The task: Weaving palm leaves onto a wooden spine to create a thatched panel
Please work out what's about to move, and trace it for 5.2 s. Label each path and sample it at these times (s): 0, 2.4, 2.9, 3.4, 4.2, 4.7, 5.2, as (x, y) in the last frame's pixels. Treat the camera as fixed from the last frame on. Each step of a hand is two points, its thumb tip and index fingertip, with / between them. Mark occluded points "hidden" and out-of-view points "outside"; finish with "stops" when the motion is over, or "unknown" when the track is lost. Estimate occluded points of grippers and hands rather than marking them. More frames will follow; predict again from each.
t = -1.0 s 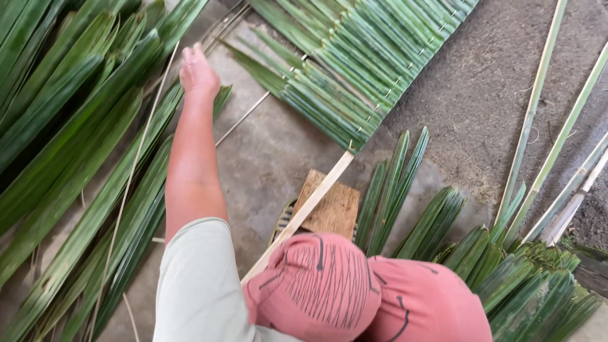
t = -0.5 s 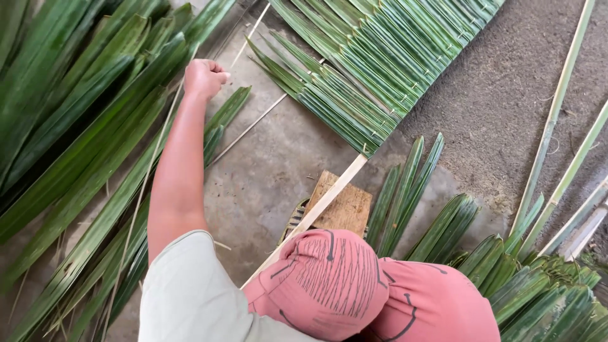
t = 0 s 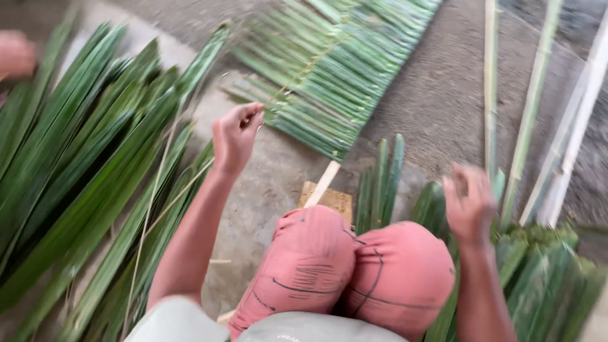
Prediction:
long thin binding strip: (283, 92) (354, 146) (330, 134) (330, 132) (491, 141) (384, 102) (387, 111)
left hand: (259, 115)/(260, 108) (227, 176)/(226, 167) (266, 152)/(263, 146) (290, 147)/(289, 142) (417, 102)/(405, 101) (336, 169)/(335, 167) (244, 217)/(252, 214)

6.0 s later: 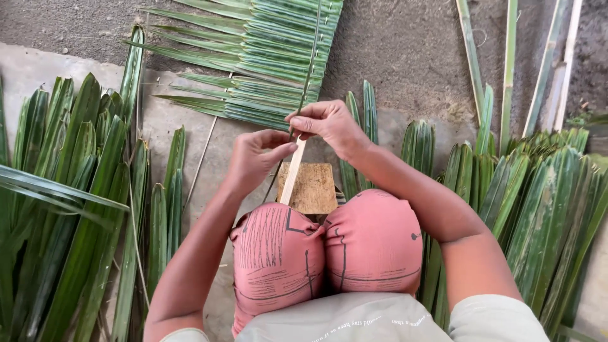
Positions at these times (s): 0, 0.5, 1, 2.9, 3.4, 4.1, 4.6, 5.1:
long thin binding strip: (313, 52) (331, 51) (317, 54) (410, 143) (382, 176) outside (287, 21) (291, 5)
left hand: (291, 148)/(289, 140) (278, 164)/(279, 160) (273, 162)/(274, 159) (212, 191)/(210, 191) (191, 194)/(188, 195) (301, 71)/(300, 73) (293, 99)/(293, 101) (290, 93)/(289, 93)
right hand: (294, 119)/(293, 115) (316, 100)/(313, 105) (314, 109)/(312, 113) unknown

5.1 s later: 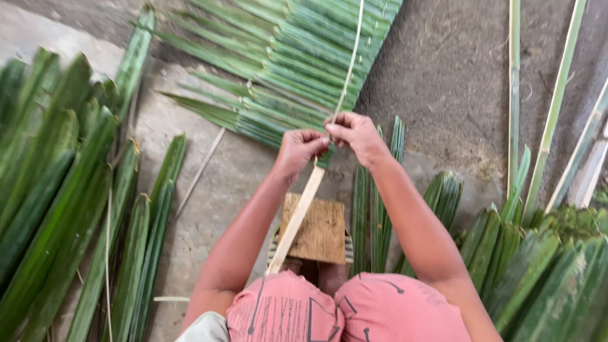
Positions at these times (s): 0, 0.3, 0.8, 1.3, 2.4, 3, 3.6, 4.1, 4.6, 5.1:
long thin binding strip: (355, 49) (366, 1) (403, 58) (381, 71) (340, 69) (330, 72) (335, 65) (347, 64) (345, 8) (330, 1)
palm leaf panel on a wooden spine: (318, 52) (318, 52) (318, 52) (318, 52) (295, 78) (292, 79) (293, 75) (299, 74) (312, 40) (309, 27)
left hand: (329, 142)/(327, 140) (330, 147)/(328, 145) (276, 155)/(278, 166) (295, 145)/(301, 154) (309, 135)/(302, 139) (309, 134)/(300, 140) (308, 135)/(300, 140) (311, 136)/(301, 142) stops
right hand: (328, 127)/(328, 123) (330, 133)/(332, 126) (365, 103)/(369, 103) (353, 104)/(355, 103) (311, 127)/(313, 122) (309, 128)/(312, 123) (310, 128)/(314, 123) (313, 128)/(317, 123) (313, 133)/(319, 127) (315, 138)/(318, 134)

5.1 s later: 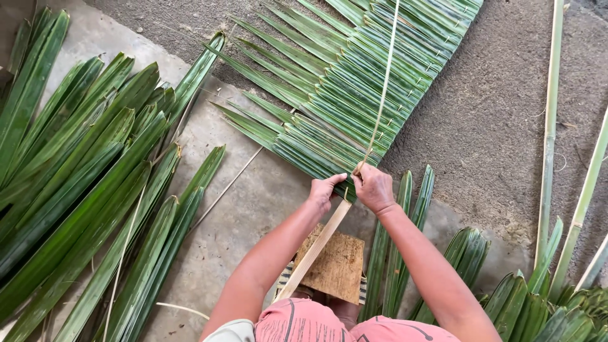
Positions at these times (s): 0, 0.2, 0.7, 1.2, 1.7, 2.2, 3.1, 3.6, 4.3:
long thin binding strip: (389, 57) (390, 57) (375, 49) (356, 76) (351, 104) (355, 62) (347, 113) stops
palm leaf panel on a wooden spine: (366, 76) (372, 76) (378, 70) (361, 85) (363, 104) (376, 68) (354, 106) (352, 109) (351, 110)
left hand: (349, 176)/(338, 179) (349, 177)/(338, 181) (346, 181)/(337, 187) (344, 174)/(335, 181) (346, 166)/(338, 171) (343, 159)/(335, 164) (346, 163)/(340, 164) stops
right hand: (352, 176)/(356, 173) (352, 178)/(358, 175) (350, 175)/(356, 175) (390, 163)/(389, 161) (356, 172)/(356, 169) (357, 185)/(362, 188) (357, 166)/(358, 171) stops

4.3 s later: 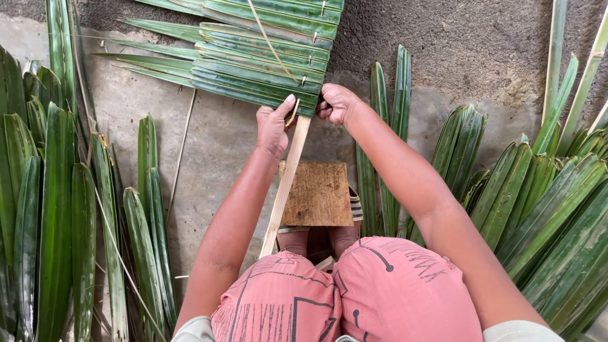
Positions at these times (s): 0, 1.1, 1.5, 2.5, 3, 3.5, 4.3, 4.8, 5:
long thin binding strip: (263, 33) (265, 30) (267, 27) (254, 49) (297, 29) (328, 65) (316, 35) (292, 81) (301, 124)
palm leaf panel on a wooden spine: (266, 24) (263, 20) (265, 20) (269, 8) (270, 2) (260, 20) (271, 4) (259, 19) outside
left hand: (293, 96)/(288, 96) (294, 96)/(291, 99) (298, 96)/(296, 100) (297, 99)/(296, 107) (296, 106)/(294, 113) (283, 96)/(285, 102) (290, 88)/(285, 97) (291, 94)/(290, 108) (296, 98)/(291, 111)
right hand: (309, 94)/(311, 94) (310, 93)/(315, 97) (323, 93)/(324, 101) (281, 180)/(283, 179) (475, 143)/(496, 152) (301, 22)/(292, 14) (267, 87)/(267, 83) (308, 124)/(305, 118) (288, 152)/(289, 146)

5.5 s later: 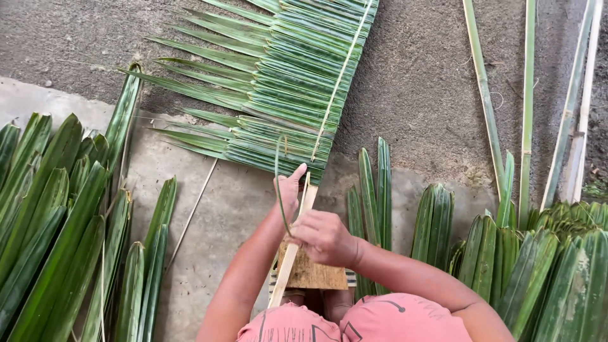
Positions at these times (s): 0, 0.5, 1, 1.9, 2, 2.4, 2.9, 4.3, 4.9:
long thin binding strip: (290, 233) (302, 204) (284, 239) (254, 244) (246, 225) (248, 217) (294, 272) (303, 214) (104, 245)
palm leaf panel on a wooden spine: (299, 71) (298, 76) (297, 73) (290, 95) (290, 94) (293, 95) (298, 96) (292, 96) (288, 99)
left hand: (307, 164)/(296, 176) (302, 168)/(294, 180) (301, 168)/(298, 177) (305, 167)/(296, 180) (304, 167)/(296, 177) (305, 166)/(298, 175) (305, 166)/(303, 174) (304, 160)/(301, 166) (299, 154)/(297, 160)
right hand: (293, 226)/(295, 227) (300, 209)/(300, 202) (287, 272)/(283, 240) (283, 269)/(276, 242) (288, 253)/(281, 223) (297, 214)/(298, 207) (281, 319)/(292, 314) (324, 152)/(328, 147) (322, 157)/(325, 152)

